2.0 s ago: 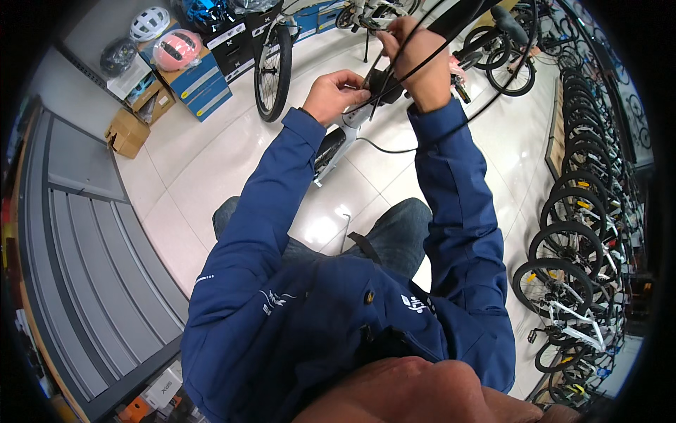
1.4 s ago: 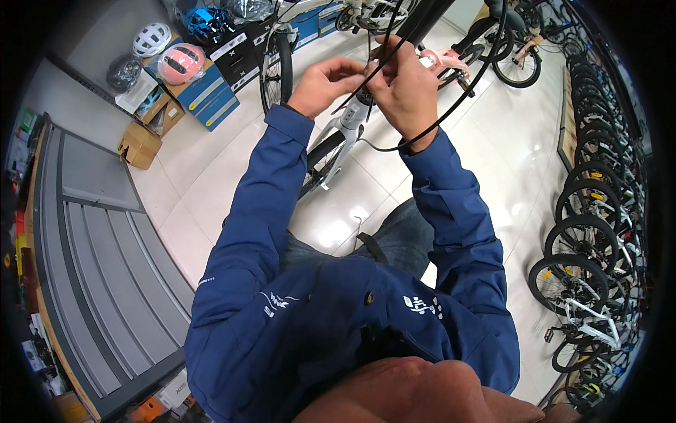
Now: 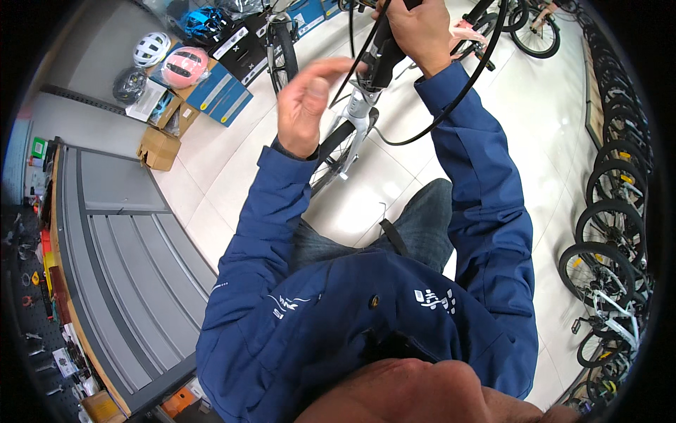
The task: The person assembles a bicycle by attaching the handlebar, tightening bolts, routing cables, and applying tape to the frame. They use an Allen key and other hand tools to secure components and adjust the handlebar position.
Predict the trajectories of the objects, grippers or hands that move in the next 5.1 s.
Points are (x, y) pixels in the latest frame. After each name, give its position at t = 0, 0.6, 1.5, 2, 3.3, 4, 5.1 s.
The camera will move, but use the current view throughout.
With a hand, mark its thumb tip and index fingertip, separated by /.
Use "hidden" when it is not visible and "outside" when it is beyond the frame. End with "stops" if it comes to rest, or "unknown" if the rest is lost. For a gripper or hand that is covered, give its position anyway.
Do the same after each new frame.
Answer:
silver Allen key: hidden hidden (383, 134) (356, 98) (392, 147) (390, 89) (385, 91)
left hand: (317, 77)/(352, 71) (418, 119)/(378, 127) (389, 181)/(363, 182) (390, 147)/(366, 155) (349, 142)/(327, 121) (366, 129)/(350, 100) (367, 125)/(351, 100)
right hand: outside outside outside outside (409, 123)/(406, 116) (390, 91)/(385, 91) (386, 93)/(381, 93)

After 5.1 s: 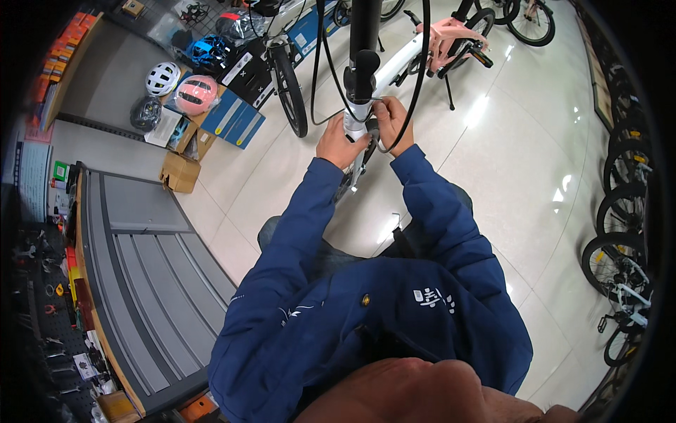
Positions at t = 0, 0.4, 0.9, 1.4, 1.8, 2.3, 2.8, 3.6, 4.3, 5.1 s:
silver Allen key: (377, 103) (379, 104) (377, 108) (372, 104) (371, 107) (366, 112) (387, 115) (385, 240) stops
left hand: (367, 137)/(350, 115) (370, 129)/(351, 115) (370, 128)/(353, 114) (368, 127)/(351, 113) (371, 127)/(350, 114) (374, 125)/(354, 114) (375, 127)/(357, 117) (375, 127)/(355, 112) (335, 88)/(329, 61) outside/(400, 14)
right hand: (380, 104)/(377, 104) (382, 107)/(377, 113) (383, 115)/(377, 131) (376, 116)/(377, 117) (374, 125)/(379, 122) (385, 133)/(390, 139) (393, 135)/(392, 137) (414, 101)/(417, 96) (356, 60)/(383, 41) (357, 62)/(384, 42)

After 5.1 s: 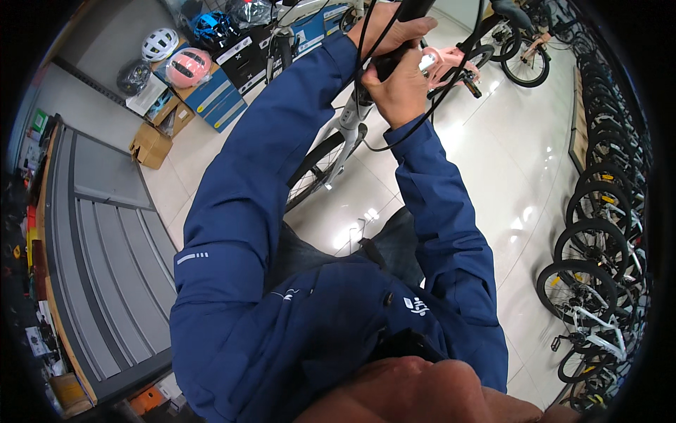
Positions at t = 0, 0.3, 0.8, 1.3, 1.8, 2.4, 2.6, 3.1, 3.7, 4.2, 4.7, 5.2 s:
white and pink folding bicycle with black handlebar post: (363, 95) (364, 99) (356, 102) (357, 98) (362, 103) (365, 94) (366, 99) (358, 113) (354, 123) stops
left hand: (434, 24)/(420, 34) (434, 23)/(418, 34) (424, 12)/(413, 26) (423, 2)/(411, 20) outside/(406, 18) (404, 1)/(399, 30) (406, 2)/(399, 30) (367, 0)/(372, 22) (363, 8)/(366, 29) (367, 11)/(370, 32) (353, 8)/(360, 30) (344, 10)/(358, 27)
right hand: (369, 66)/(399, 54) (367, 69)/(402, 56) (354, 83)/(375, 80) (368, 154)/(385, 142) (382, 208)/(388, 209) (363, 211)/(366, 213) (362, 210)/(365, 212) (364, 208)/(367, 211) (386, 159)/(378, 156) (334, 172)/(336, 161) (366, 155)/(370, 139) (349, 165)/(352, 146)

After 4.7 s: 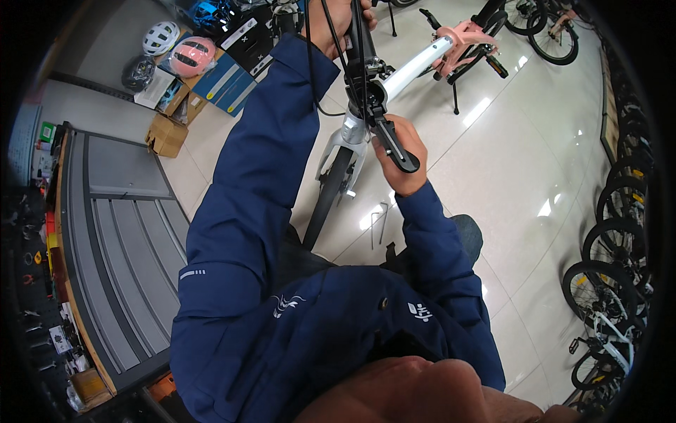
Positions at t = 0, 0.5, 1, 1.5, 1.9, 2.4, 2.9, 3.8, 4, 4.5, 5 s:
white and pink folding bicycle with black handlebar post: (364, 105) (364, 102) (364, 102) (365, 102) (366, 102) (369, 102) (365, 106) (375, 103) (376, 107) stops
silver Allen key: (372, 231) (372, 231) (372, 231) (372, 231) (372, 231) (372, 231) (372, 231) (418, 81) (348, 83) (335, 91) (337, 85)
small black cap: hidden hidden hidden hidden (367, 96) hidden hidden (402, 215) stops
left hand: outside outside outside outside/(348, 5) outside/(344, 9) outside/(338, 11) outside/(342, 17) (336, 1)/(341, 13) (341, 4)/(345, 13) stops
right hand: (380, 141)/(383, 122) (361, 152)/(362, 131) (385, 100)/(381, 88) (378, 97)/(380, 94) (377, 96)/(380, 89) (413, 160)/(414, 162) (407, 217)/(409, 219) (440, 116)/(438, 108) (424, 98)/(418, 87) (426, 102)/(418, 93) (420, 86)/(412, 78)

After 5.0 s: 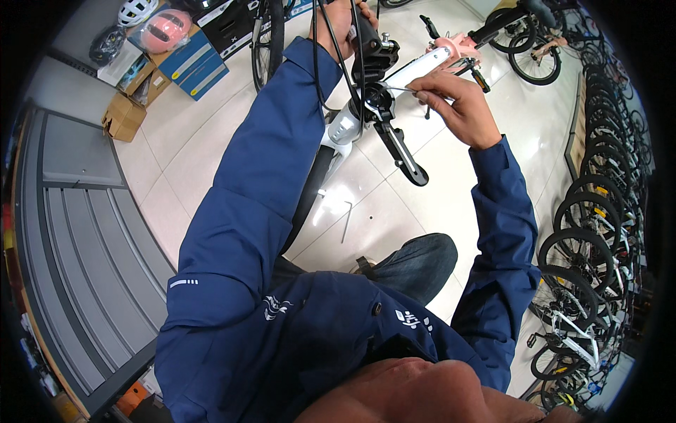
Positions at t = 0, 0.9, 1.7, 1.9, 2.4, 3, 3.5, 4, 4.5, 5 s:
silver Allen key: (399, 89) (396, 93) (370, 90) (378, 87) (387, 90) (393, 89) (381, 90) (366, 98) (365, 91) (401, 86)
right hand: (421, 94)/(414, 84) (419, 104)/(425, 116) (415, 111)/(411, 104) (418, 105)/(413, 93) (411, 98)/(407, 86) (406, 87)/(404, 84) (408, 93)/(417, 101) (406, 103)/(422, 135) (407, 97)/(399, 84) (404, 92)/(398, 82)

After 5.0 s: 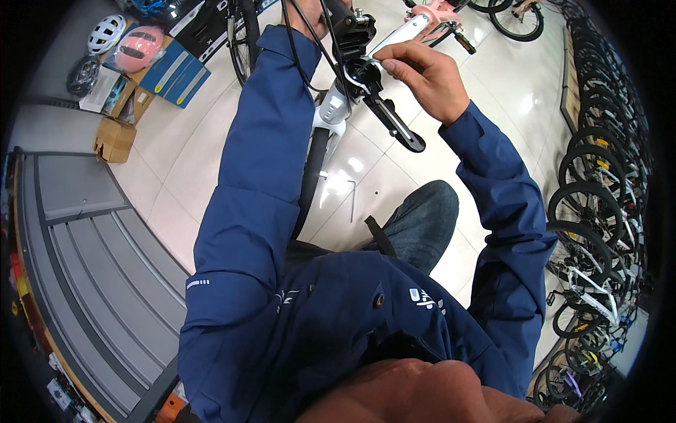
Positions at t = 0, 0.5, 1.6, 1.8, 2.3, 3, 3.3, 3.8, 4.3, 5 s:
silver Allen key: (374, 60) (368, 58) (429, 41) (467, 100) (427, 126) (434, 88) hidden hidden hidden (374, 164)
left hand: outside outside outside outside outside (425, 37)/outside (425, 32)/outside (436, 30)/outside (426, 28)/outside (316, 186)/(301, 164)
right hand: (387, 64)/(379, 56) (381, 59)/(377, 52) (423, 52)/(424, 52) (447, 101)/(435, 104) (394, 147)/(400, 124) (399, 106)/(400, 78) (408, 81)/(374, 36) (409, 71)/(363, 53) (395, 54)/(361, 53) (370, 172)/(375, 175)

